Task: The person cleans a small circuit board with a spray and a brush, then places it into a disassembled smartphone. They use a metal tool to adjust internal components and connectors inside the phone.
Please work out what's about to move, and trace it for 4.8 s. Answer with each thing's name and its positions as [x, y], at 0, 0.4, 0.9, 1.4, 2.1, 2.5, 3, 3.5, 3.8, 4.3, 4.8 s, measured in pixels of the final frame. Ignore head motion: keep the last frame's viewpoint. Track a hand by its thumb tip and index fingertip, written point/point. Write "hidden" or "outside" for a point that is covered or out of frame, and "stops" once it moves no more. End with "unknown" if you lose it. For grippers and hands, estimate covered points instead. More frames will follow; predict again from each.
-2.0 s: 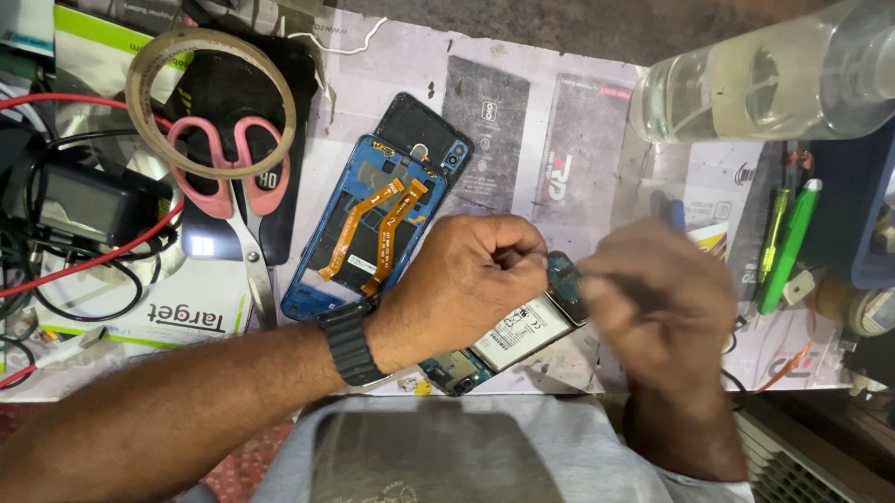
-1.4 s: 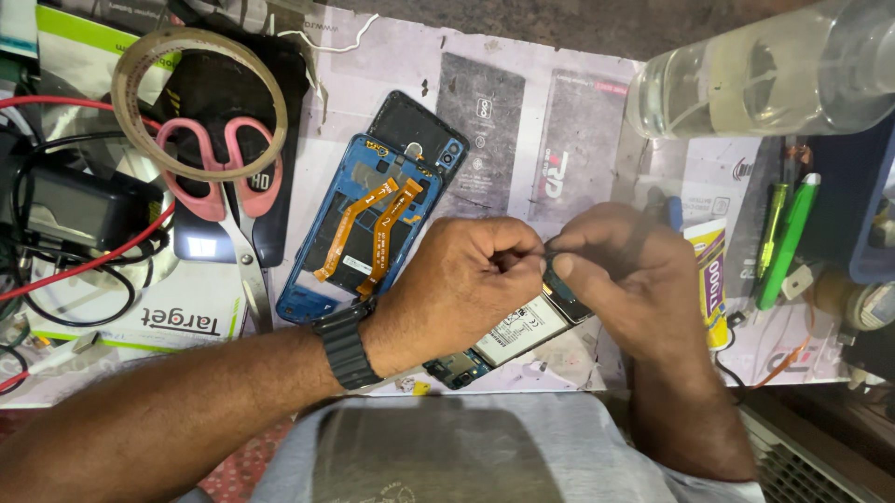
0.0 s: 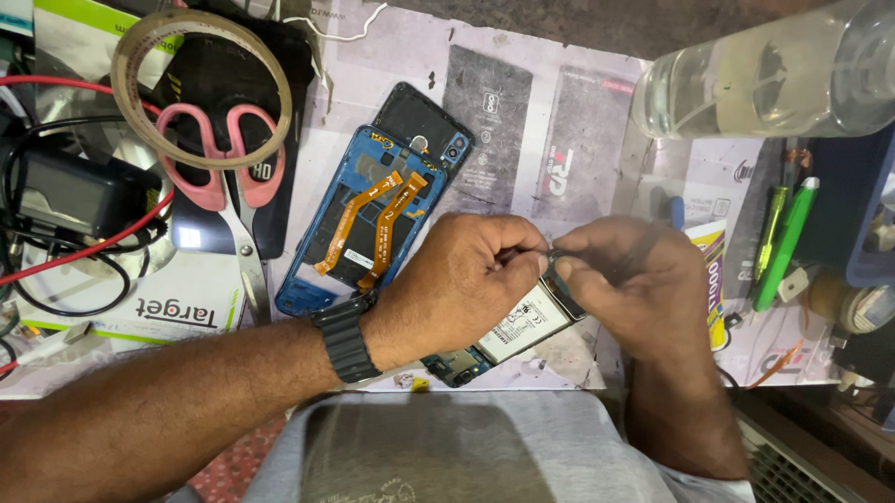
opened smartphone with white battery: [510, 326] [511, 419] [484, 406] [459, 361] [518, 305] [528, 336] [528, 341] [528, 338] [521, 337] [525, 343] [526, 344]
dark metal tweezers: hidden [582, 351] [550, 320] [502, 267] [608, 211] [640, 294] [633, 310] [621, 309] [618, 317] [622, 322] [622, 323]
left hand: [542, 263]/[551, 273] [522, 350]/[524, 356] [501, 345]/[502, 358] [461, 308]/[463, 317] [535, 244]/[532, 259] [550, 284]/[539, 292] [565, 291]/[557, 293] [551, 293]/[555, 292] [541, 291]/[557, 289] [550, 296]/[562, 292] [557, 294]/[568, 295]
right hand: [567, 271]/[566, 251] [527, 355]/[519, 336] [511, 353]/[502, 336] [477, 311]/[465, 291] [556, 253]/[546, 228] [581, 293]/[574, 262] [579, 299]/[584, 281] [578, 297]/[579, 278] [575, 298]/[583, 282] stops

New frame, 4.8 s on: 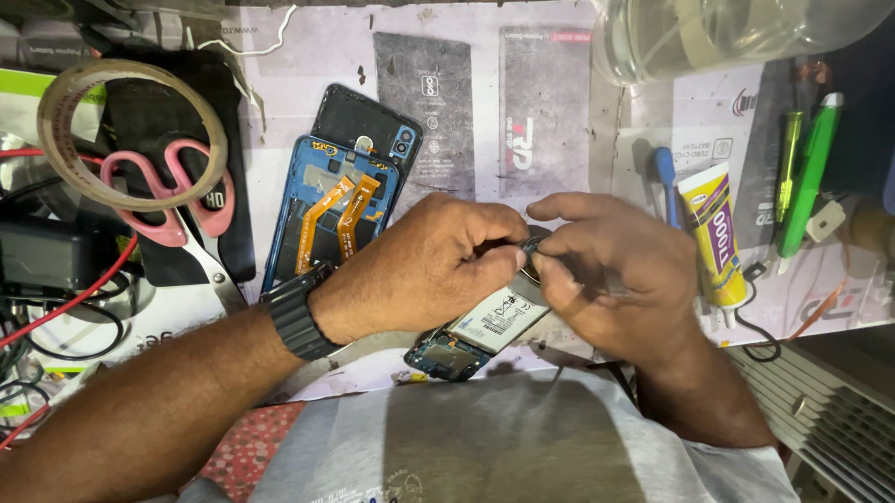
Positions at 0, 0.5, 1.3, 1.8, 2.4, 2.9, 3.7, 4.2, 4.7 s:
dark metal tweezers: [594, 279] [596, 290] [588, 284] [547, 294] [565, 278] [573, 251] [572, 272] [565, 279] [550, 277]
left hand: [515, 256]/[533, 254] [513, 257]/[525, 261] [514, 257]/[523, 263] [513, 256]/[521, 255] [511, 256]/[514, 261] [522, 255]/[508, 270] stops
right hand: [541, 255]/[548, 239] [544, 267]/[547, 239] [546, 259]/[549, 232] [537, 260]/[542, 235] [546, 258]/[550, 236] [542, 253]/[553, 241] [548, 256]/[551, 239] [540, 264]/[542, 243] [545, 278]/[545, 250]

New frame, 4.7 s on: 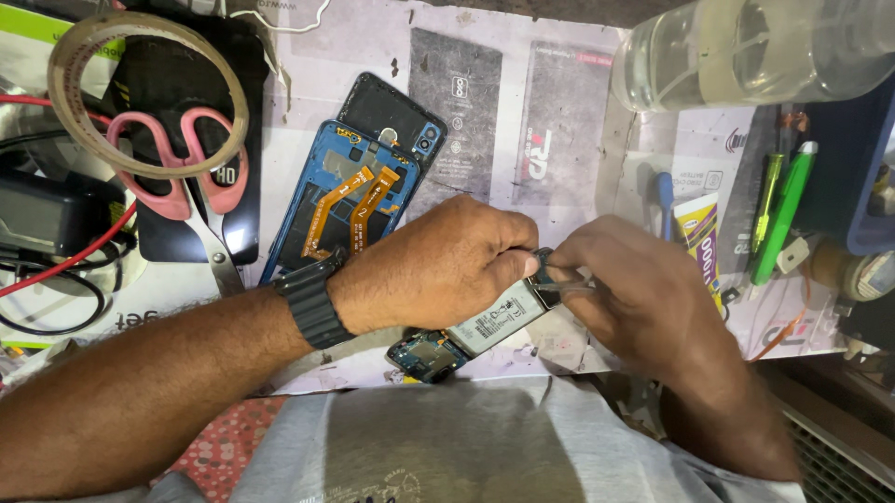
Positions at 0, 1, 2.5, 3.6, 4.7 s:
dark metal tweezers: [573, 286] [600, 240] [574, 329] [574, 329] [570, 316]
left hand: [535, 263]/[523, 276] [537, 271]/[537, 251] [537, 273]/[522, 266] [535, 274]/[525, 267] [512, 292]/[525, 263]
right hand: [557, 287]/[563, 260] [557, 267]/[563, 263] [566, 268]/[556, 255] [563, 270]/[555, 253] [557, 275]/[564, 259]

